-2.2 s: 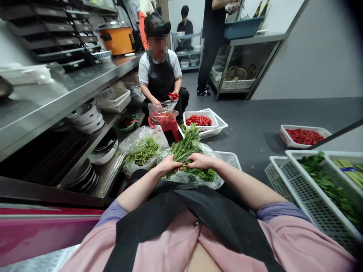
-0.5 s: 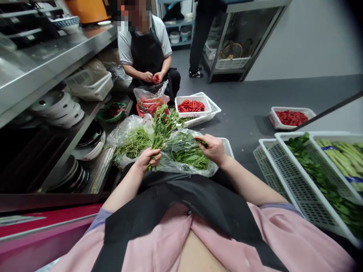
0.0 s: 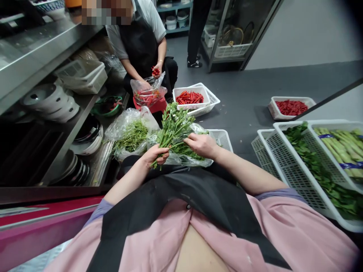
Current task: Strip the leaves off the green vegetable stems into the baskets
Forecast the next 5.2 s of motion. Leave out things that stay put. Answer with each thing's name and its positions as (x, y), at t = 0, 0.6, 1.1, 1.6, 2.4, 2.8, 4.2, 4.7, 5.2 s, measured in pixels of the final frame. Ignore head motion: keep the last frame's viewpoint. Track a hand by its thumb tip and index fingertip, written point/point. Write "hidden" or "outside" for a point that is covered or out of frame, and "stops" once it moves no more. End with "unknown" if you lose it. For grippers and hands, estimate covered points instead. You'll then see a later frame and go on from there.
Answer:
bunch of leafy green stems: (171, 130) (168, 132) (171, 138) (169, 135) (170, 132) (172, 130) (144, 102) (126, 110) (177, 126)
handful of green leaves: hidden hidden (206, 142) (212, 139) (192, 144) (193, 136) hidden (218, 142) (218, 142)
left hand: (171, 150)/(170, 149) (169, 151)/(167, 149) (170, 154)/(168, 152) (169, 153)/(166, 151) (172, 150)/(168, 148) (174, 149)/(170, 148) (153, 123)/(148, 126) (135, 119)/(137, 123) (172, 143)/(175, 148)
right hand: (189, 143)/(185, 143) (190, 147)/(190, 146) (193, 151)/(192, 150) (212, 128)/(212, 132) (187, 151)/(187, 152) (190, 140)/(189, 140) unknown

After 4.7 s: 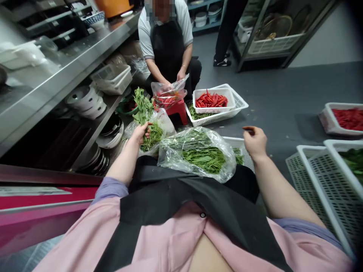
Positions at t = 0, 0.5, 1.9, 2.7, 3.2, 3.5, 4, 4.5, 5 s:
bunch of leafy green stems: (143, 112) (191, 134) (181, 135) (138, 113) (187, 131) (198, 137) (192, 143) (183, 139) (182, 138)
left hand: (150, 121)/(152, 125) (183, 152)/(186, 157) (180, 157)/(176, 155) (140, 122)/(138, 122) (181, 147)/(187, 153) (189, 154)/(194, 163) (190, 161)/(186, 162) (187, 155)/(181, 157) (185, 152)/(180, 156)
right hand: (246, 133)/(243, 130) (203, 141)/(200, 136) (191, 162)/(192, 165) (214, 148)/(212, 147) (204, 143)/(199, 137) (202, 151)/(193, 147) (200, 153)/(197, 151) (207, 155)/(204, 150) (212, 159)/(210, 157)

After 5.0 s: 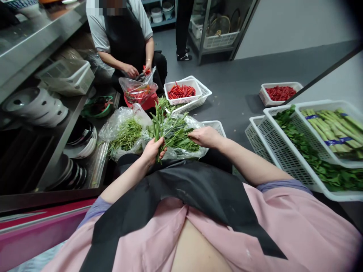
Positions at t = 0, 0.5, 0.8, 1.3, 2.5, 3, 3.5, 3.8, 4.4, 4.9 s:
bunch of leafy green stems: (161, 125) (164, 126) (165, 129) (160, 117) (158, 118) (161, 118) (152, 108) (144, 107) (152, 112) (148, 116)
handful of green leaves: hidden hidden (198, 129) (206, 126) (203, 122) (171, 144) (170, 150) (200, 120) hidden hidden
left hand: (166, 136)/(163, 142) (168, 140)/(164, 142) (168, 141)/(164, 144) (168, 135)/(160, 137) (166, 132)/(159, 135) (165, 136)/(162, 137) unknown
right hand: (190, 139)/(189, 138) (188, 141)/(190, 142) (192, 131)/(195, 135) (206, 122)/(208, 126) (198, 117)/(192, 120) (167, 146)/(170, 149) (165, 138)/(167, 140) (198, 121)/(198, 122) (185, 118)/(180, 114) (177, 130)/(177, 129)

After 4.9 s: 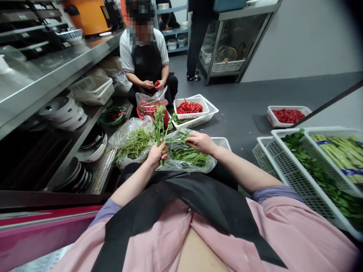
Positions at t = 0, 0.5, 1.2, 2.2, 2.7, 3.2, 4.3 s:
bunch of leafy green stems: (160, 128) (163, 134) (174, 132) (133, 111) (135, 125) hidden (175, 130)
handful of green leaves: hidden hidden hidden hidden (186, 136) (185, 141) (220, 127)
left hand: (167, 141)/(166, 145) (172, 147)/(166, 150) (179, 148)/(173, 147) (146, 129)/(144, 130) (139, 133)/(140, 132) unknown
right hand: (186, 143)/(185, 142) (187, 144)/(187, 145) (177, 150)/(178, 151) (188, 127)/(188, 130) (184, 135)/(185, 139) (183, 139)/(181, 140) (212, 128)/(209, 122)

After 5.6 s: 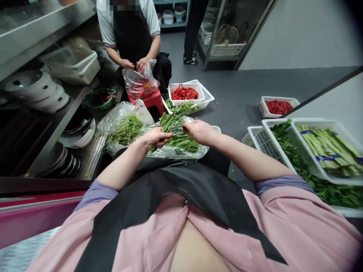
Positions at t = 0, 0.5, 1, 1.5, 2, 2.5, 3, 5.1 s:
bunch of leafy green stems: (174, 121) (171, 125) (172, 122) (160, 115) (131, 106) (172, 119) (174, 125) (181, 120)
left hand: (176, 135)/(171, 135) (170, 138)/(168, 139) (174, 138)/(171, 140) (166, 131)/(162, 135) (132, 120)/(136, 123) (165, 135)/(170, 139) (170, 137)/(171, 143) (179, 136)/(174, 138)
right hand: (186, 130)/(185, 131) (190, 134)/(194, 137) (180, 135)/(179, 136) unknown

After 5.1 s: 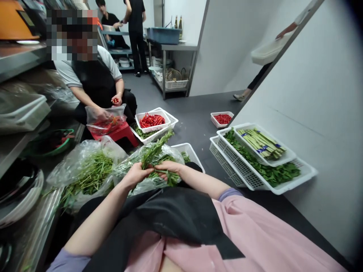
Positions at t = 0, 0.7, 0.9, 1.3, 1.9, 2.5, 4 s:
bunch of leafy green stems: (153, 153) (149, 154) (146, 148) (84, 145) (143, 146) (148, 161) (157, 157)
handful of green leaves: hidden (170, 178) (162, 179) (202, 146) (187, 157) stops
left hand: (155, 169)/(151, 171) (155, 168)/(153, 169) (154, 169)/(152, 171) (97, 155)/(95, 158) (140, 157)/(142, 159) (149, 169)/(155, 173) unknown

